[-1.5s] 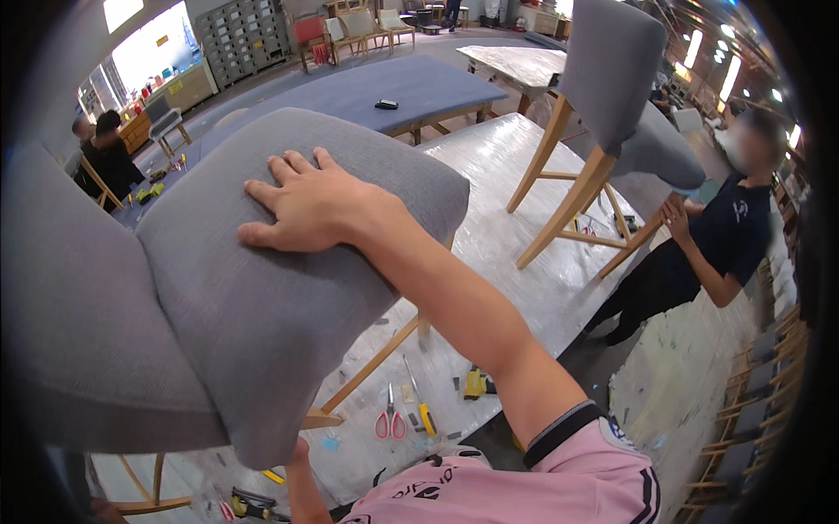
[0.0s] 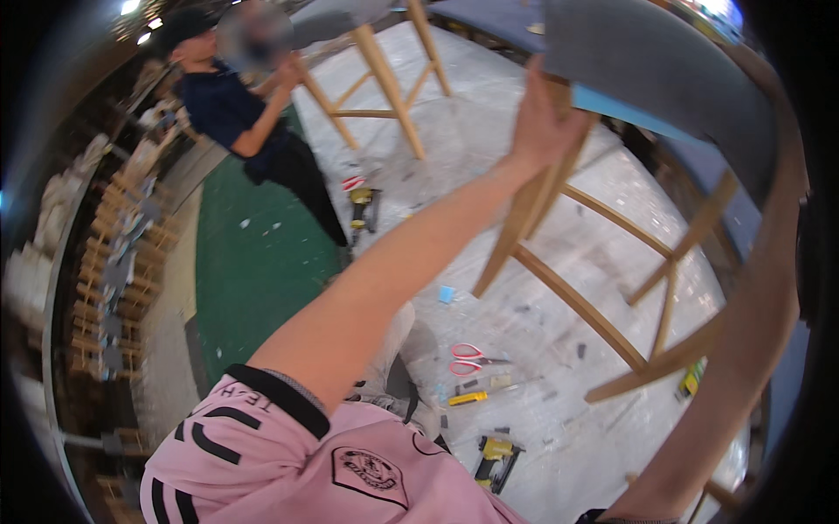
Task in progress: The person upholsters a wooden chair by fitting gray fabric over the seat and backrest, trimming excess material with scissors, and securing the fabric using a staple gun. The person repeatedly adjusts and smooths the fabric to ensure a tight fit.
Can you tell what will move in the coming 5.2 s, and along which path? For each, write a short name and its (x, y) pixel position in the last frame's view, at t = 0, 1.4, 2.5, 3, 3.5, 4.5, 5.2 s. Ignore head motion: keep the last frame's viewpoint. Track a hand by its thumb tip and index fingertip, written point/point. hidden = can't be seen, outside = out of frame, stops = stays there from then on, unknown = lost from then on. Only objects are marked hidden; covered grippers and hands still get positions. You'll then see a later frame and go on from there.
wooden chair with gray fabric: (655, 118) (646, 268) (653, 271) (625, 272) (628, 246) (645, 315) (648, 268)
left hand: (578, 112)/(537, 56) (523, 270)/(511, 201) (526, 275)/(518, 209) (532, 295)/(524, 229) (508, 315)/(497, 286) (465, 304)/(482, 302) (507, 315)/(525, 291)

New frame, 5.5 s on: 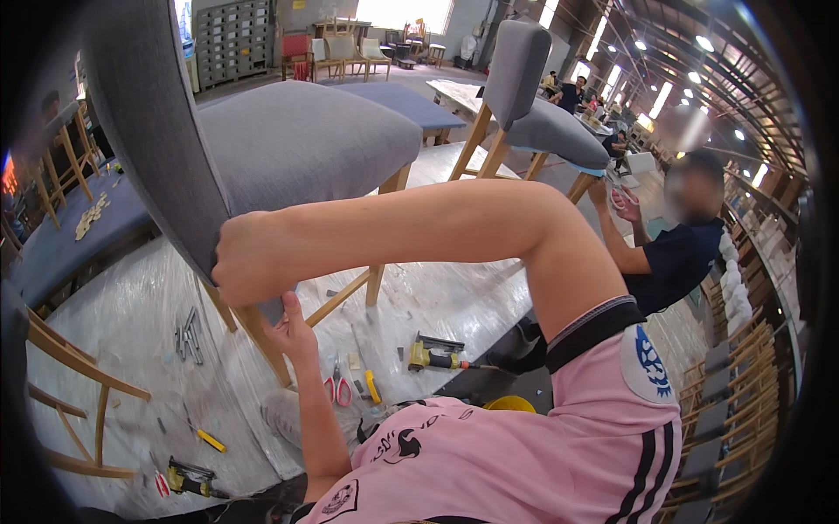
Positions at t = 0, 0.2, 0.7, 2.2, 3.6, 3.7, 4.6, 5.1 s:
wooden chair with gray fabric: (275, 170) (269, 171) (272, 168) (231, 219) (301, 172) (304, 173) (269, 177) (265, 198)
left hand: (284, 294)/(276, 286) (278, 292)/(266, 282) (289, 300)/(303, 327) (335, 279)/(332, 304) (304, 297)/(317, 314) (310, 294)/(324, 312) (332, 299)/(330, 292) (315, 306)/(311, 325)
right hand: (265, 290)/(256, 286) (251, 298)/(245, 295) (275, 284)/(269, 277) (283, 237)/(285, 232) (230, 241)/(231, 179) (224, 241)/(228, 183) (243, 239)/(235, 206) (247, 214)/(230, 166)

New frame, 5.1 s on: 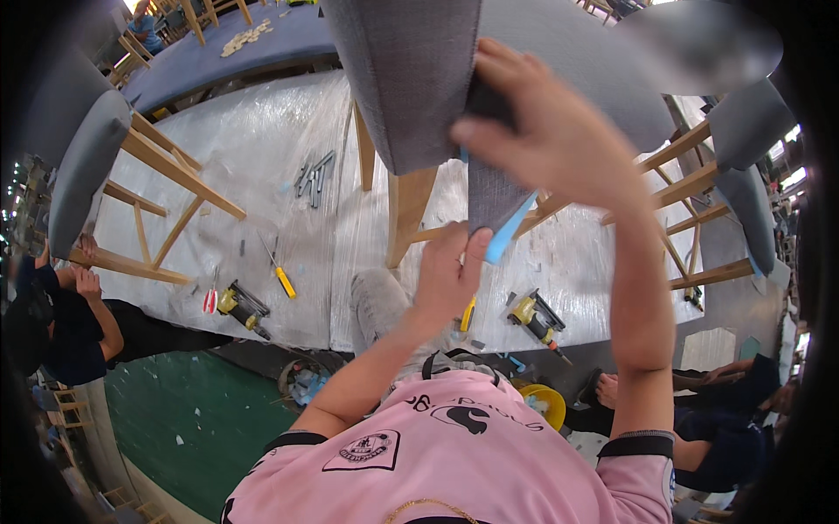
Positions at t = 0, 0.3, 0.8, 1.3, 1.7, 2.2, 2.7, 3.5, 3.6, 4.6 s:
wooden chair with gray fabric: (505, 98) (504, 127) (532, 102) (529, 96) (527, 94) (529, 88) (523, 75) (522, 85) (526, 88) (521, 81)
left hand: (493, 238)/(475, 251) (451, 231)/(452, 227) (423, 207)/(424, 200) (413, 188)/(404, 184) (398, 204)/(399, 200) (409, 202)/(408, 197) (406, 189)/(399, 212) (403, 185)/(397, 208) (404, 185)/(396, 216) (399, 186)/(404, 190)
right hand: (482, 108)/(479, 40) (475, 48)/(480, 34) (418, 43)/(433, 28) (424, 34)/(438, 12) (429, 40)/(441, 25) (431, 44)/(446, 35) (423, 41)/(437, 39) (421, 54)/(434, 48) (419, 54)/(431, 47) (423, 57)/(436, 52)

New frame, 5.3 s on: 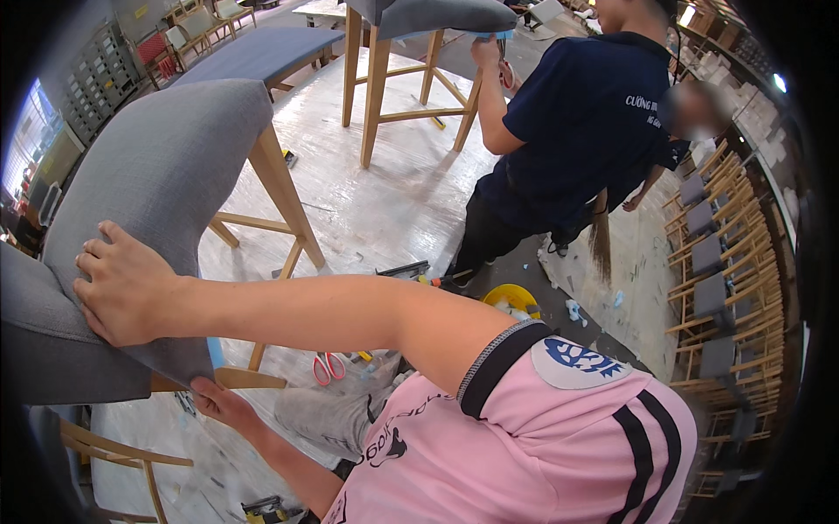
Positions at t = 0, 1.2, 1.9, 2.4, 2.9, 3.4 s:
left hand: (187, 380)/(208, 385) (167, 389)/(143, 388) (163, 383)/(145, 381) (167, 385)/(149, 386) (165, 379)/(157, 374) (168, 384)/(153, 380)
right hand: (90, 313)/(91, 290) (510, 355)/(509, 357) (413, 331)/(408, 329) (483, 358)/(482, 358) (424, 331)/(418, 328) (463, 355)/(459, 354)

